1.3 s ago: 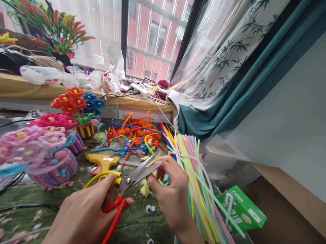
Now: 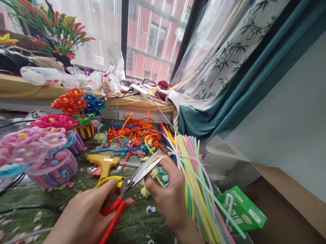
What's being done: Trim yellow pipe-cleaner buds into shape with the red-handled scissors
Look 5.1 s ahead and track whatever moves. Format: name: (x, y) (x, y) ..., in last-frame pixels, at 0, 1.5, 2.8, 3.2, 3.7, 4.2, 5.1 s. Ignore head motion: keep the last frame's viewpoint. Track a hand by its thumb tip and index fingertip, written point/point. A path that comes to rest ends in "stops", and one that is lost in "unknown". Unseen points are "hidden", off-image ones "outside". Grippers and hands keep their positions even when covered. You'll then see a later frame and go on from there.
short pale yellow pipe-cleaner bud: (150, 162) (152, 163) (153, 160) (153, 160) (156, 159) (156, 161) (156, 167)
left hand: (130, 195)/(114, 206) (129, 196)/(116, 206) (131, 198)/(114, 209) (134, 198)/(116, 212) (132, 198)/(116, 213) (133, 198)/(115, 210) (125, 200)/(111, 200)
right hand: (149, 171)/(145, 172) (152, 172)/(144, 180) (157, 168)/(148, 175) (156, 168)/(146, 171) (154, 165)/(150, 169) (147, 167)/(150, 170) (148, 168)/(151, 175)

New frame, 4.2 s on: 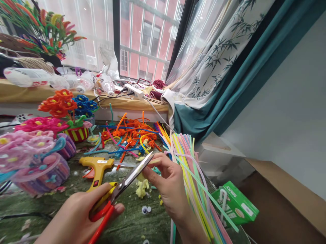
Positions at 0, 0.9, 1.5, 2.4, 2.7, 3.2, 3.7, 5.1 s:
short pale yellow pipe-cleaner bud: (148, 161) (148, 167) (149, 168) stops
left hand: (126, 200)/(108, 213) (119, 202)/(105, 203) (116, 204)/(104, 201) (117, 203)/(104, 209) (115, 198)/(104, 204) (116, 202)/(100, 211) (115, 201)/(99, 211) (117, 202)/(107, 208)
right hand: (138, 168)/(142, 171) (140, 169)/(143, 176) (138, 171)/(143, 178) (144, 171)/(144, 177) (145, 172)/(145, 176) (145, 172)/(145, 176) (145, 171)/(146, 176) (141, 170)/(144, 175)

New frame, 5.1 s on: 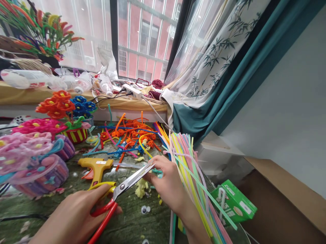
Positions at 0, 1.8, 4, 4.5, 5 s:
scissors with red and yellow handles: (122, 188) (120, 186) (111, 172) (115, 179) (118, 187)
left hand: (116, 203)/(107, 209) (112, 200)/(104, 207) (110, 191)/(104, 192) unknown
right hand: (140, 170)/(143, 176) (145, 173)/(144, 175) (140, 169)/(139, 178) (141, 170)/(139, 177) (141, 176)/(137, 183)

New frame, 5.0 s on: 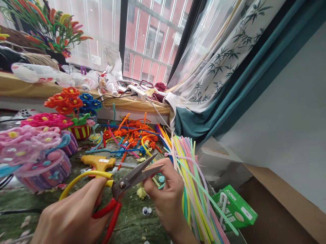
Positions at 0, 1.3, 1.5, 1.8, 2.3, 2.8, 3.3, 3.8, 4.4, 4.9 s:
scissors with red and yellow handles: (122, 185) (119, 181) (110, 172) (107, 173) (101, 175) (96, 170) (83, 170) (81, 177) (84, 181) (85, 172)
short pale yellow pipe-cleaner bud: (152, 168) (147, 166) (146, 167) (132, 181) (119, 201) (118, 203) (125, 196) (129, 192) (132, 190) (135, 185)
left hand: (108, 195)/(107, 191) (102, 190)/(103, 190) (112, 182)/(100, 194) unknown
right hand: (147, 175)/(144, 181) (146, 170)/(143, 178) (145, 168)/(145, 175) (128, 183)/(130, 190) (107, 209)/(117, 217) (103, 215)/(114, 211) (113, 203)/(113, 206) (119, 197)/(119, 206) (122, 191)/(122, 200) (116, 202)/(128, 184)

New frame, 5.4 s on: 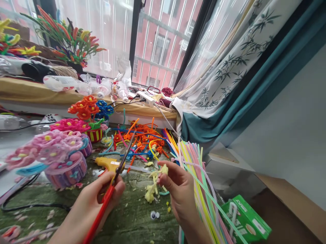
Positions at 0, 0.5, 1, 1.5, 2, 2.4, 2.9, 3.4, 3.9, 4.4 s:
scissors with red and yellow handles: (116, 177) (126, 181) (127, 179) (127, 179) (124, 177) (122, 172) (128, 158) (126, 174) (123, 173) (123, 173)
short pale yellow pipe-cleaner bud: (162, 170) (169, 164) (168, 165) (168, 164) (170, 164) (167, 162) (158, 152) (156, 161) stops
right hand: (156, 175)/(157, 166) (164, 165)/(163, 160) (164, 168)/(164, 159) (166, 167)/(165, 159) (167, 165)/(167, 156) (162, 163)/(162, 156) (153, 151)/(155, 149) (150, 163)/(154, 155) stops

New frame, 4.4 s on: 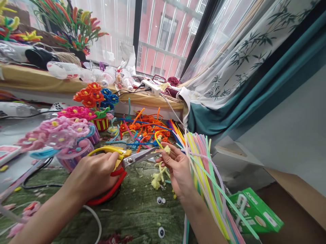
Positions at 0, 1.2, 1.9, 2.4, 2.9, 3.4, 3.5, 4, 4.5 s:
short pale yellow pipe-cleaner bud: (166, 150) (166, 149) (167, 148) (167, 149) (167, 148) (168, 148) (169, 147) stops
right hand: (159, 150)/(161, 145) (162, 150)/(161, 146) (162, 150)/(162, 145) (161, 149)/(163, 145) (161, 150)/(163, 144) (162, 148)/(164, 144) (163, 147)/(164, 144) (163, 146)/(164, 152) (165, 146)/(168, 151)

